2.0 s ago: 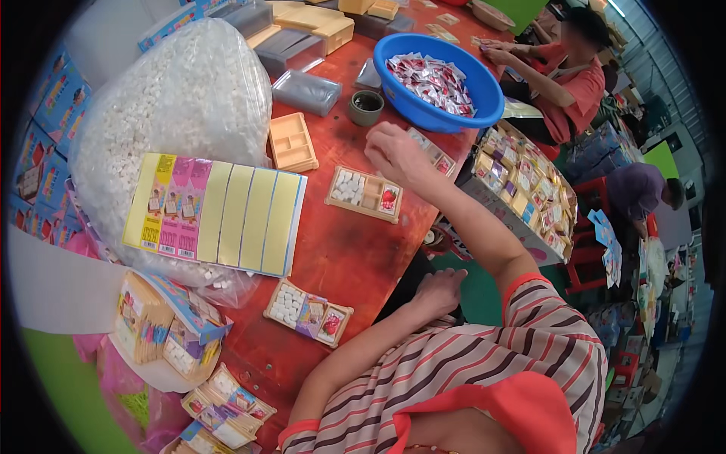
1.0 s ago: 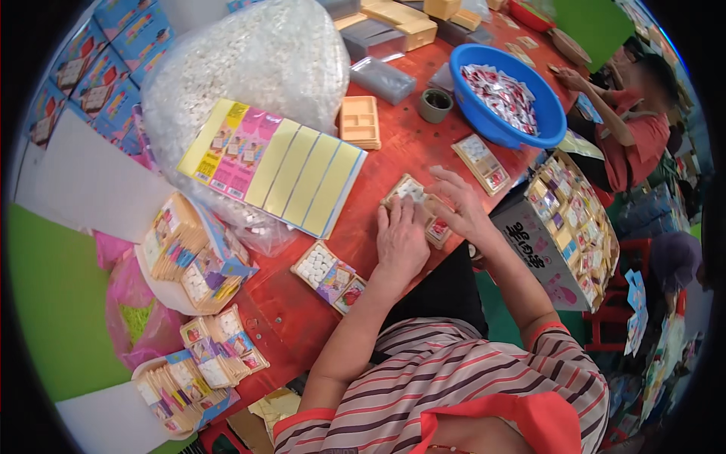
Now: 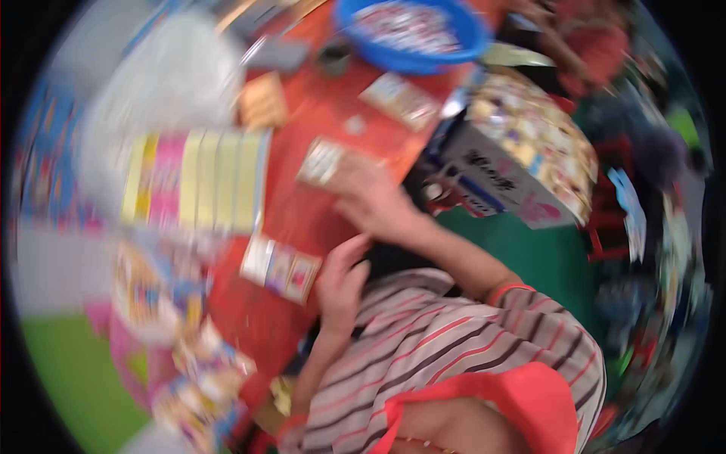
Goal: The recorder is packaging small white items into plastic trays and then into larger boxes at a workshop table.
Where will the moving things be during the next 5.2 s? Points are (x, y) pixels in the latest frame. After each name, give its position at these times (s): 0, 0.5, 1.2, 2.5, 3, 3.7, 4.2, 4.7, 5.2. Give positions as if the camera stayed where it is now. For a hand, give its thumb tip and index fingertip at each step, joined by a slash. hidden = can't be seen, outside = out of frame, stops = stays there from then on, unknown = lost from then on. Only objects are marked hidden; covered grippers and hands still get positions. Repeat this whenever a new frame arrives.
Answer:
yellow sticker label sheets: (196, 180) (196, 180) (196, 180) (198, 189) (193, 196) (192, 197) (194, 195) (192, 181) (198, 188)
pink label strip: (171, 180) (171, 180) (171, 180) (171, 180) (170, 178) (169, 177) (168, 175) (262, 18) (346, 166)
left hand: (363, 264)/(362, 237) (378, 307)/(378, 286) (216, 209)/(206, 198) (188, 218)/(196, 213) (190, 216)/(195, 212) (189, 216)/(195, 211) (190, 222)/(195, 218) (180, 214)/(180, 211) (256, 239)/(198, 227)
right hand: (343, 206)/(336, 182) (338, 234)/(325, 224) (271, 125)/(274, 112) (196, 196)/(185, 191) (190, 212)/(184, 209) (184, 211)/(182, 208) (165, 162)/(169, 165) outside (401, 126)/(385, 127)

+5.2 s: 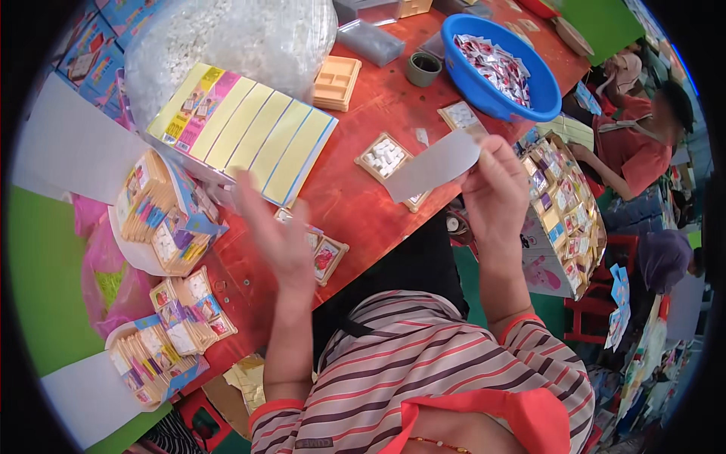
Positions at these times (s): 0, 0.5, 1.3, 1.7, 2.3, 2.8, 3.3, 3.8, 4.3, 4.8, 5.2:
tan candy tray with red sachet: (392, 166) (392, 166) (392, 166) (390, 167) (392, 192) (389, 188) (389, 185) (391, 184) (392, 183) (389, 183) (408, 201)
pink label strip: (432, 166) (390, 227) (456, 175) (485, 177) (410, 160) (380, 186) (383, 194) (389, 191) (391, 190) (389, 190) (409, 206)
left hand: (300, 203)/(241, 168) (397, 231)/(410, 217) (417, 216)/(404, 177) (435, 201)/(434, 172) (406, 236)/(411, 212) (402, 237)/(403, 212) (403, 234)/(404, 211) (402, 234)/(403, 213) (400, 234)/(404, 214) (403, 233)/(404, 215) (407, 249)/(414, 234)
right hand: (489, 151)/(474, 147) (424, 244)/(414, 228) (474, 199)/(472, 200) (495, 196)/(490, 197) (427, 168)/(426, 174) (393, 182)/(395, 181) (394, 188)/(399, 186) (425, 159)/(425, 140) (419, 201)/(412, 184) (390, 158)/(390, 152) (413, 175)/(421, 169)

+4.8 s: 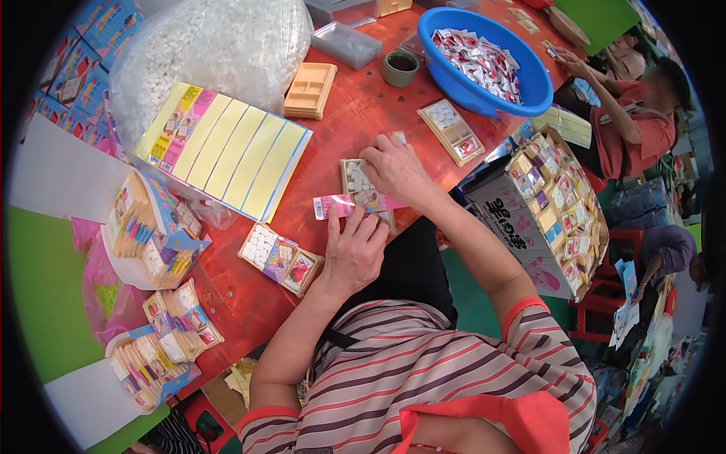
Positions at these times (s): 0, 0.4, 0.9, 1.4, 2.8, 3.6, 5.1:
tan candy tray with red sachet: (366, 193) (386, 211) (404, 222) (404, 220) (399, 217) (412, 221) (422, 279)
pink label strip: (362, 202) (383, 217) (399, 226) (395, 225) (387, 214) (400, 218) hidden
left hand: (382, 244)/(383, 226) (387, 260)/(393, 244) (396, 258)/(397, 254) (394, 251)/(399, 246) (384, 246)/(403, 232) (393, 248)/(407, 237) (393, 273)/(420, 248)
right hand: (367, 167)/(368, 161) (392, 183)/(401, 176) (432, 207)/(437, 205) (427, 220)/(414, 213) (400, 229)/(393, 231) (413, 231)/(403, 224) (419, 269)/(420, 249)

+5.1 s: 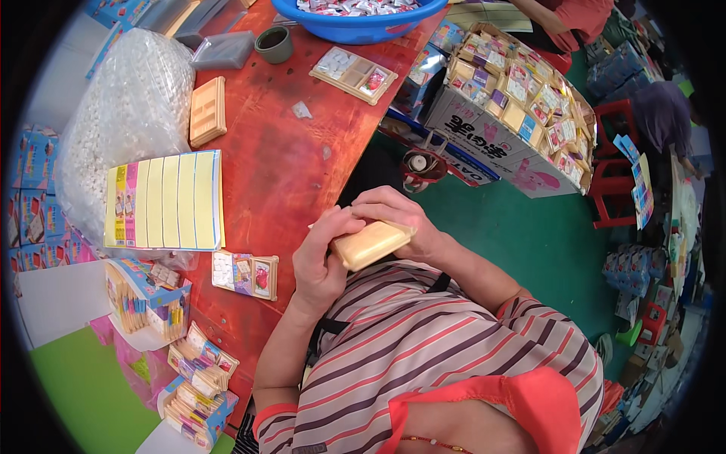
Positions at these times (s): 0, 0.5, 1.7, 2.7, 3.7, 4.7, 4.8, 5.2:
tan candy tray with red sachet: (369, 242) (360, 262) (334, 232) (305, 227) (323, 227) (324, 219) stops
pink label strip: hidden (344, 248) (324, 212) (316, 223) (337, 228) (340, 213) (341, 218) (335, 219)
left hand: (339, 246)/(347, 213) (372, 269)/(315, 240) (349, 262)/(326, 225) (305, 242)/(300, 217) (326, 238)/(332, 219) (325, 234)/(328, 214) (322, 233)/(324, 214) (318, 223)/(315, 202)
right hand: (366, 231)/(355, 211) (360, 252)/(356, 224) (346, 232)/(344, 211) (351, 223)/(329, 208) (354, 223)/(347, 215) (360, 259)/(340, 241) (359, 263)/(339, 245) (346, 225)/(337, 178)

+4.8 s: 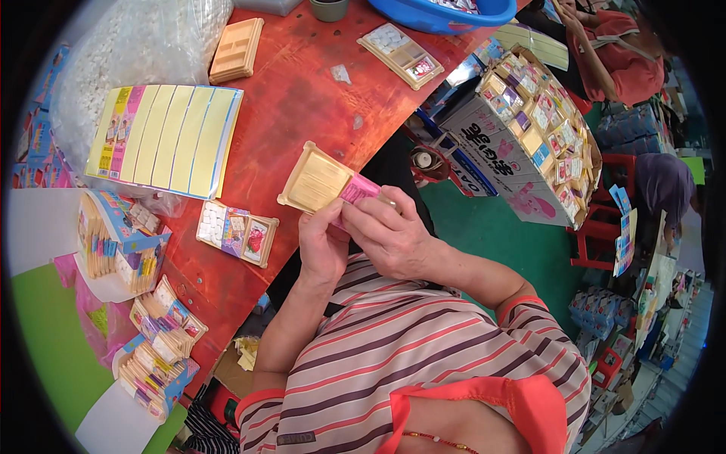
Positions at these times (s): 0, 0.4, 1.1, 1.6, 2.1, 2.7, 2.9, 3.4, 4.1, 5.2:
tan candy tray with red sachet: (336, 191) (335, 185) (194, 308) (145, 331) (145, 330) (147, 338) (147, 338) (147, 338) (147, 338) hidden
candy tray with purple label: (237, 234) (237, 234) (237, 234) (237, 234) (238, 229) (234, 232) (224, 254) (221, 263) (239, 254) (131, 341)
pink label strip: (357, 192) (354, 191) (214, 316) hidden hidden (149, 343) (149, 343) (149, 343) (149, 343) hidden
left hand: (334, 203)/(340, 184) (335, 191)/(336, 168) (201, 326)/(179, 307) (143, 338)/(108, 323) (143, 326)/(121, 326) (243, 269)/(242, 252) (224, 276)/(224, 243) (203, 280)/(208, 237) (247, 274)/(232, 234) (147, 357)/(112, 353)
right hand: (367, 243)/(351, 219) (364, 200)/(367, 148) (314, 244)/(295, 214) (290, 246)/(264, 233) (247, 227)/(237, 192) (246, 241)/(237, 218) (247, 266)/(223, 255) (263, 267)/(237, 261) (250, 250)/(234, 242) (263, 236)/(247, 223)

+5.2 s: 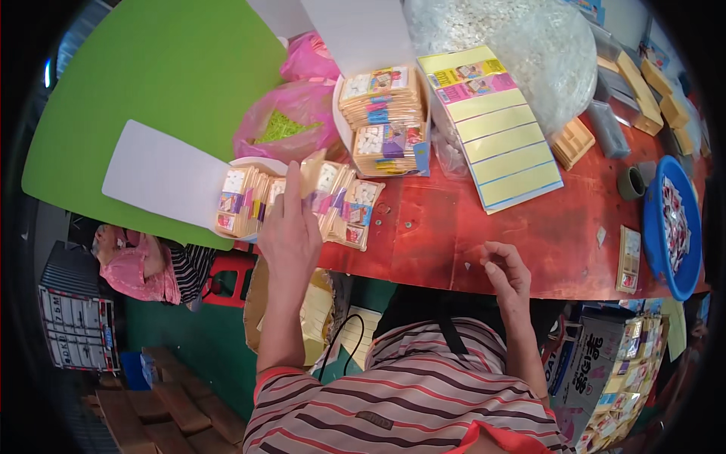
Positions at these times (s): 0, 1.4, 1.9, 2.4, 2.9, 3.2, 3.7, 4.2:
tan candy tray with red sachet: (628, 259) (620, 246) (577, 252) (553, 252) (557, 259) stops
small dark green cup: (632, 182) (632, 182) (632, 182) (632, 182) (626, 182) (626, 180) (621, 177) (691, 214)
left hand: (305, 207)/(287, 165) (513, 283)/(536, 267) (525, 287)/(547, 268) (535, 278)/(548, 250) unknown
right hand: (487, 266)/(486, 246) (597, 254)/(615, 237) (564, 269)/(584, 242) (544, 276)/(567, 246) (610, 183)/(635, 193) (612, 176)/(639, 184) (597, 191)/(631, 169) (625, 315)/(645, 198)

